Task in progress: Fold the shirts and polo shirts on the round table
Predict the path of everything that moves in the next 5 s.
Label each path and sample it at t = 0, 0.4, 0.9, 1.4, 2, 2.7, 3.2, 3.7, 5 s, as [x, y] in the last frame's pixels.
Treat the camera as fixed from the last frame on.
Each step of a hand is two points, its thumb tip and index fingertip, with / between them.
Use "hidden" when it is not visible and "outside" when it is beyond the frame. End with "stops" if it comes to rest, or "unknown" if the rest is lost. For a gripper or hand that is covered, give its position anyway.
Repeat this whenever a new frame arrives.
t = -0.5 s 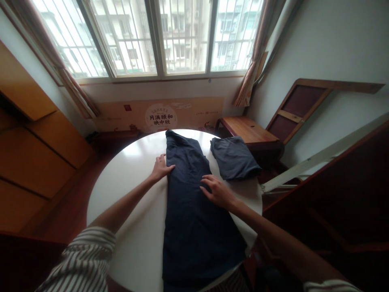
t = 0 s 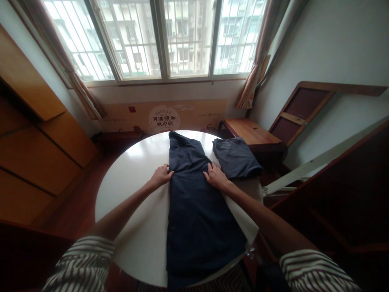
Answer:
navy blue garment: [198, 204] [198, 205] [196, 206] [193, 204] [192, 198] [192, 198] [193, 202] stops
left hand: [172, 173]/[170, 167] [173, 177]/[168, 173] [175, 191]/[171, 196] [181, 157]/[184, 153] [185, 150]/[187, 146] [185, 150]/[187, 146] [184, 150]/[185, 149] [184, 151]/[185, 150] [176, 163]/[172, 154]
right hand: [204, 174]/[207, 164] [206, 175]/[210, 165] [206, 184]/[210, 174] [181, 166]/[182, 163] [197, 260]/[177, 247] [171, 218]/[160, 205] [193, 145]/[196, 143] [195, 139]/[197, 140] [186, 165]/[182, 159]

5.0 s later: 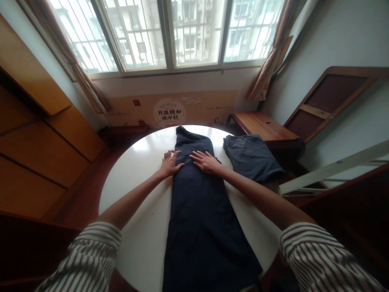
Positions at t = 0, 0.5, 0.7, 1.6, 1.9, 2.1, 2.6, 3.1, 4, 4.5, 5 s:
navy blue garment: [201, 204] [202, 207] [202, 208] [201, 207] [201, 200] [203, 179] [184, 181] stops
left hand: [183, 161]/[179, 151] [182, 169]/[176, 162] [189, 174]/[185, 162] [180, 176]/[178, 164] [161, 167]/[155, 148] [145, 147]/[126, 117] [169, 158]/[159, 155] [168, 198]/[163, 190] [161, 158]/[166, 157] [178, 162]/[176, 156] [171, 154]/[167, 154]
right hand: [194, 164]/[190, 157] [212, 168]/[217, 167] [209, 172]/[215, 172] [213, 173]/[214, 173] [241, 157]/[236, 153] [267, 127]/[257, 124] [200, 156]/[205, 154] [204, 182]/[207, 172] [172, 220]/[169, 222] [186, 159]/[187, 152] [190, 151]/[194, 150]

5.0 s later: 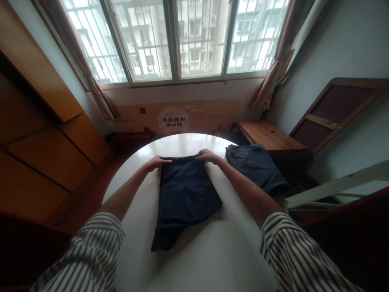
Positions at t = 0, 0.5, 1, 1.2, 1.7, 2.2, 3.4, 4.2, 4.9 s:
navy blue garment: [186, 193] [183, 132] [194, 200] [195, 200] [193, 200] [193, 199] [194, 197] [193, 201] [194, 200]
left hand: [173, 162]/[169, 162] [162, 123]/[155, 119] [165, 206]/[168, 207] [174, 167]/[173, 167] [172, 161]/[167, 155] unknown
right hand: [192, 160]/[197, 158] [218, 122]/[215, 120] [227, 211]/[220, 208] [201, 179]/[199, 176] [193, 178]/[193, 168] [175, 231]/[170, 200] [176, 188]/[170, 179] [166, 186]/[165, 174] [192, 193]/[186, 183]

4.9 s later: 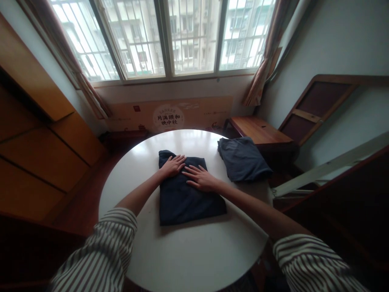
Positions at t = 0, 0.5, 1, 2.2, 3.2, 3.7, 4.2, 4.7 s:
navy blue garment: [188, 191] [190, 191] [188, 189] [187, 184] [188, 176] [189, 182] [189, 183] [181, 148]
left hand: [184, 165]/[188, 159] [170, 164]/[169, 157] [173, 181]/[168, 167] [165, 169]/[162, 164] [189, 193]/[186, 177] [178, 174]/[176, 167] [172, 179]/[168, 171] [160, 157]/[164, 156]
right hand: [186, 184]/[181, 175] [210, 180]/[211, 175] unknown

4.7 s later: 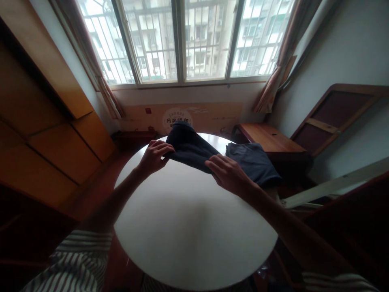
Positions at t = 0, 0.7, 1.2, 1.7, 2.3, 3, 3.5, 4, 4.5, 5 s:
navy blue garment: [191, 149] [197, 198] [194, 198] [179, 200] [189, 182] [253, 157] [253, 161] [249, 162] stops
left hand: [171, 156]/[175, 155] [180, 181]/[182, 176] [179, 174]/[174, 167] [177, 167]/[179, 171] [171, 163]/[180, 168] [244, 163]/[239, 156] [258, 174]/[257, 162] [261, 197]/[266, 185] [208, 216]/[207, 220] [183, 176]/[184, 176]
right hand: [212, 170]/[205, 169] [204, 183]/[208, 179] [199, 186]/[208, 186] [203, 172]/[203, 175] [198, 171]/[196, 162] [253, 149]/[252, 140] [239, 148]/[235, 140] [224, 145]/[224, 145] [197, 171]/[199, 175] [208, 173]/[213, 180]

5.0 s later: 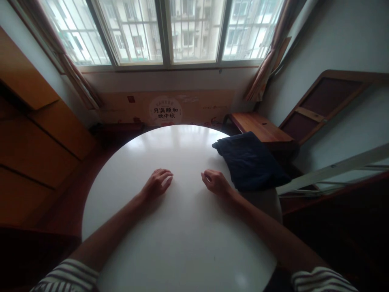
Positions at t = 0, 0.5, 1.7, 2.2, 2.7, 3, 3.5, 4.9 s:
navy blue garment: [249, 161] [249, 161] [249, 161] [249, 161] [249, 161] [248, 159] [198, 172] [120, 163]
left hand: [173, 180]/[175, 179] [177, 187]/[176, 168] unknown
right hand: [202, 175]/[208, 183] [195, 186]/[194, 175] [191, 200]/[194, 171] unknown

